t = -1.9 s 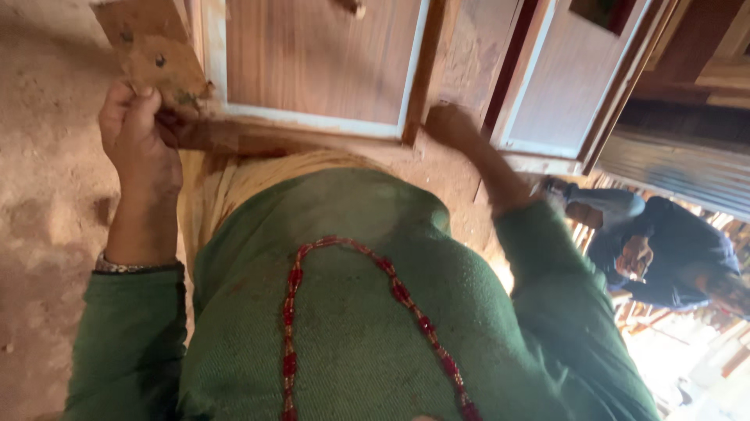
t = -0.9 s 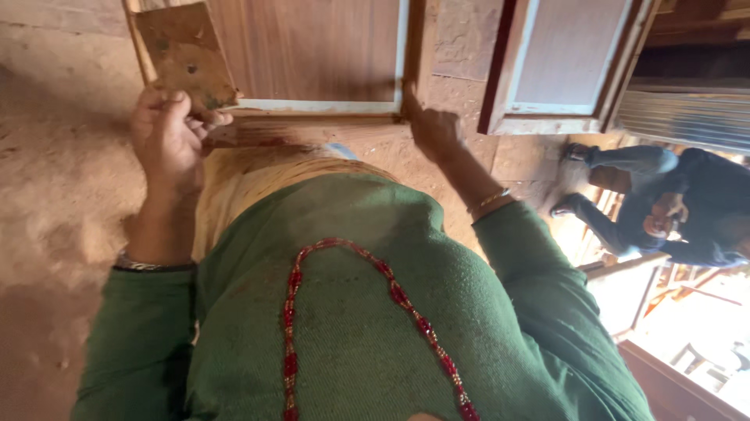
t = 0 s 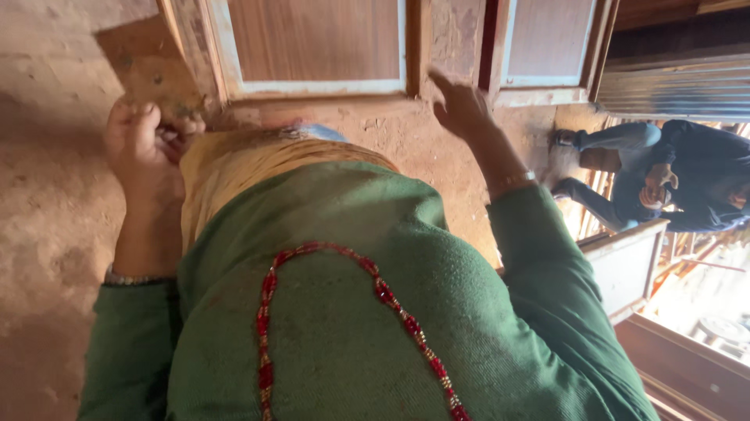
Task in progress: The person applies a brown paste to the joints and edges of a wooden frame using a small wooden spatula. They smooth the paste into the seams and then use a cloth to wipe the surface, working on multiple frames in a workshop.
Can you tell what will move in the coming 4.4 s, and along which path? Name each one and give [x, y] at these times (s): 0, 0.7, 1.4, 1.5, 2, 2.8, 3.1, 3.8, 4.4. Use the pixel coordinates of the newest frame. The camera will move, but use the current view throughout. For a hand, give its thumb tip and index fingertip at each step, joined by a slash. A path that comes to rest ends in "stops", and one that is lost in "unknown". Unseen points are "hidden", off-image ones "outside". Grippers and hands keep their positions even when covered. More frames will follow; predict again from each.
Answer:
flat brown putty scraper: [150, 68] [249, 38] outside outside outside outside outside outside outside
left hand: [152, 105]/[156, 104] [236, 68]/[238, 70] [362, 10]/[371, 21] [367, 12]/[377, 17] outside [304, 1]/outside stops
right hand: [438, 102]/[432, 74] [423, 124]/[406, 93] [413, 48]/[396, 20] [410, 22]/[380, 11] outside outside outside outside outside

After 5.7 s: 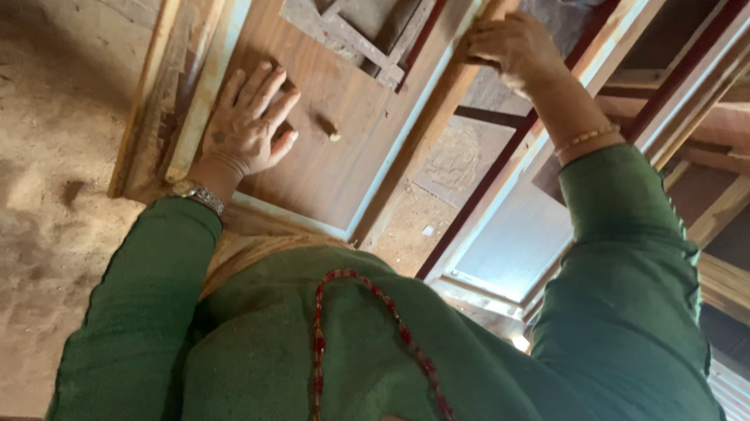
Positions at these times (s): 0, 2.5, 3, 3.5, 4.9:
flat brown putty scraper: [478, 56] [366, 224] [359, 227] [360, 242] outside
left hand: [294, 135]/[293, 97] [301, 126]/[310, 106] [289, 119]/[319, 109] [307, 124]/[311, 82] [287, 142]/[291, 104]
right hand: [474, 51]/[469, 60] [368, 226]/[366, 217] [362, 232]/[361, 219] [371, 243]/[358, 231] outside

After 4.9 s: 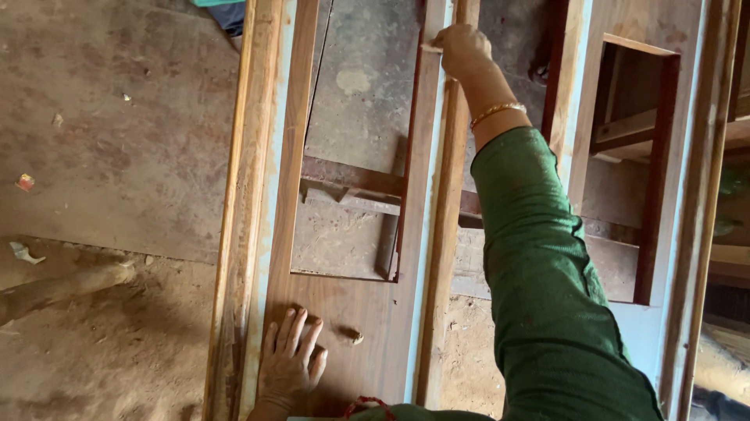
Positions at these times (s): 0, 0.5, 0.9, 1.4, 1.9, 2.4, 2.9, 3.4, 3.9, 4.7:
flat brown putty scraper: [431, 48] [426, 123] [422, 223] [415, 384] outside [315, 384] [213, 408] [218, 410] [254, 408] [248, 411]
left hand: [322, 351]/[317, 319] [324, 349]/[318, 318] [325, 347]/[320, 316] [327, 343]/[322, 311] [338, 363]/[340, 350] outside/[323, 408] outside outside outside outside
right hand: [448, 52]/[438, 41] [443, 130]/[430, 120] [430, 233]/[419, 224] [418, 388]/[408, 377] [405, 417]/[395, 415] [334, 398]/[320, 380] [420, 370]/[416, 345] [417, 398]/[416, 362] [417, 409]/[411, 377] outside/[421, 395]

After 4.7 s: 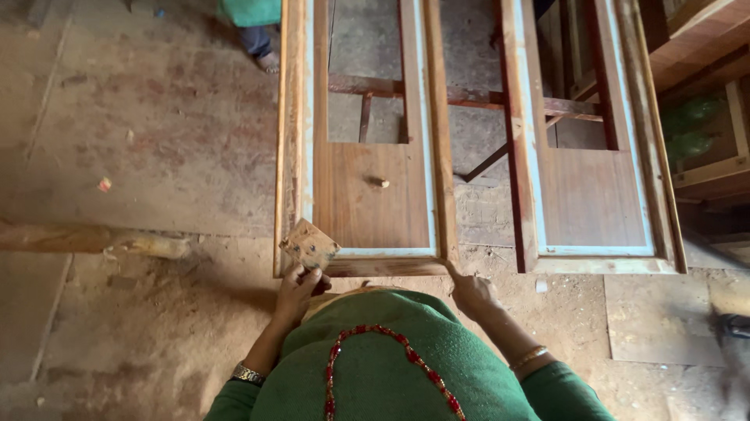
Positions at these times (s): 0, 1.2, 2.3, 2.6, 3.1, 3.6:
flat brown putty scraper: [309, 246] [164, 188] outside outside outside outside
left hand: [317, 270]/[320, 274] [166, 208]/[170, 213] outside outside outside outside
right hand: [458, 283]/[449, 262] [349, 238]/[368, 222] [328, 92]/[349, 81] outside outside outside

